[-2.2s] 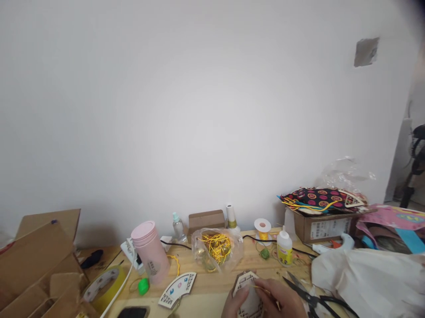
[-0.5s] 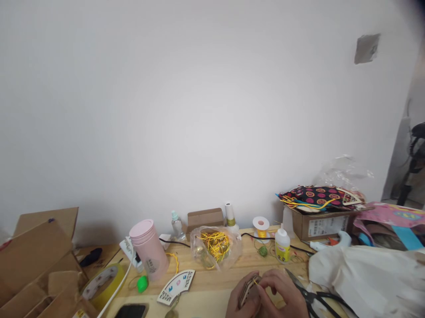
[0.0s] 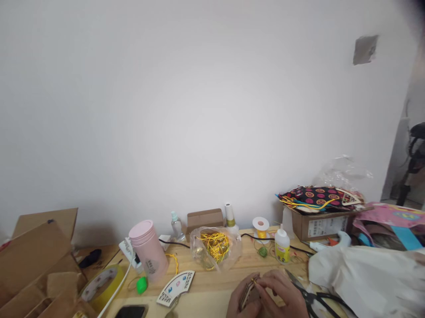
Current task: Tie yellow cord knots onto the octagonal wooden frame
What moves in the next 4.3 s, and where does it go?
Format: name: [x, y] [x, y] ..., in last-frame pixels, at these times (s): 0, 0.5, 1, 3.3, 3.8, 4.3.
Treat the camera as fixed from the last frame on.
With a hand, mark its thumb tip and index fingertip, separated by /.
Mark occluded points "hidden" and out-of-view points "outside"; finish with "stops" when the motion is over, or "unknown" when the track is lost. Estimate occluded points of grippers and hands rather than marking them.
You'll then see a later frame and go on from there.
yellow cord: [256, 284] [254, 281] [253, 285] [250, 276] [261, 267] [273, 256]
left hand: [258, 301]/[256, 276] [263, 303]/[265, 278] [268, 308]/[267, 286] [256, 301]/[255, 270] [255, 296]/[257, 275] [249, 292]/[251, 272]
right hand: [261, 286]/[258, 290] [256, 287]/[252, 277] [256, 292]/[248, 295] [253, 288]/[248, 276] unknown

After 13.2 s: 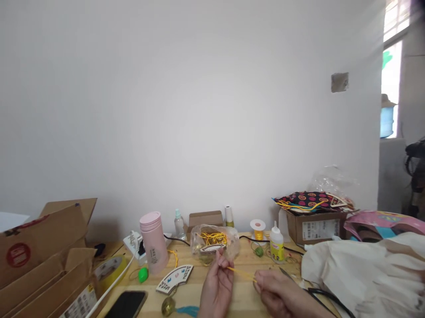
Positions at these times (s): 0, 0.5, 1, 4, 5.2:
octagonal wooden frame: [213, 250] [207, 255] [207, 258] [225, 262] [229, 262]
yellow cord: [242, 274] [283, 251] [271, 272] [242, 281] [245, 279]
left hand: [219, 257]/[221, 251] [213, 258]/[211, 253] [214, 259]/[215, 254] [238, 259]/[240, 259] [245, 268]/[247, 266]
right hand: [256, 274]/[263, 291] [375, 236]/[383, 254] [340, 224]/[349, 239] unknown

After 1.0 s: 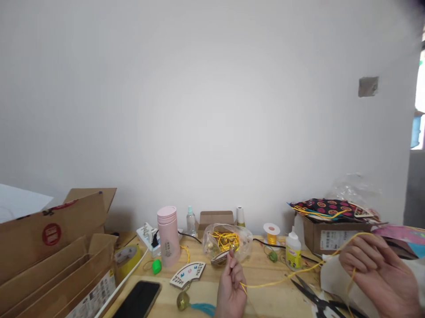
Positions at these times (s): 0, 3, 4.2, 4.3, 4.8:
octagonal wooden frame: [222, 255] [240, 260] [246, 261] stops
yellow cord: [292, 276] [259, 282] [262, 281] [266, 287] [268, 289]
left hand: [228, 257]/[230, 252] [255, 260]/[256, 260] [263, 269]/[265, 267] [264, 270]/[267, 269] [268, 276]/[271, 275]

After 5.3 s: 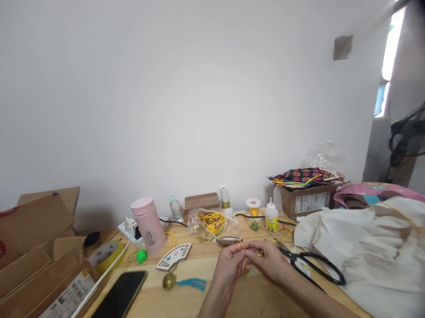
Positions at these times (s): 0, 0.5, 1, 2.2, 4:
octagonal wooden frame: [229, 240] [229, 240] [230, 240] [232, 237] [238, 246]
yellow cord: [244, 259] [245, 258] [246, 258] [240, 253] [256, 278]
right hand: [246, 252]/[241, 255] [248, 242]/[245, 248] [247, 241]/[246, 246] [246, 240]/[244, 246] [250, 249]/[246, 253]

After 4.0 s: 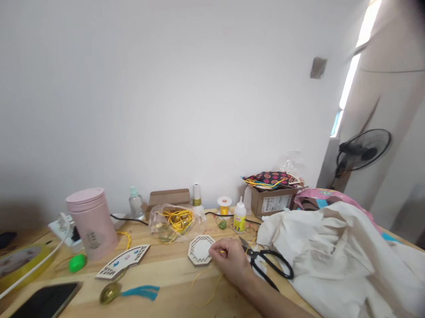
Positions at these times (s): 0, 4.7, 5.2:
yellow cord: [216, 284] [208, 290] [201, 278]
right hand: [215, 252]/[209, 257] [209, 270]/[201, 276] [207, 270]/[200, 271]

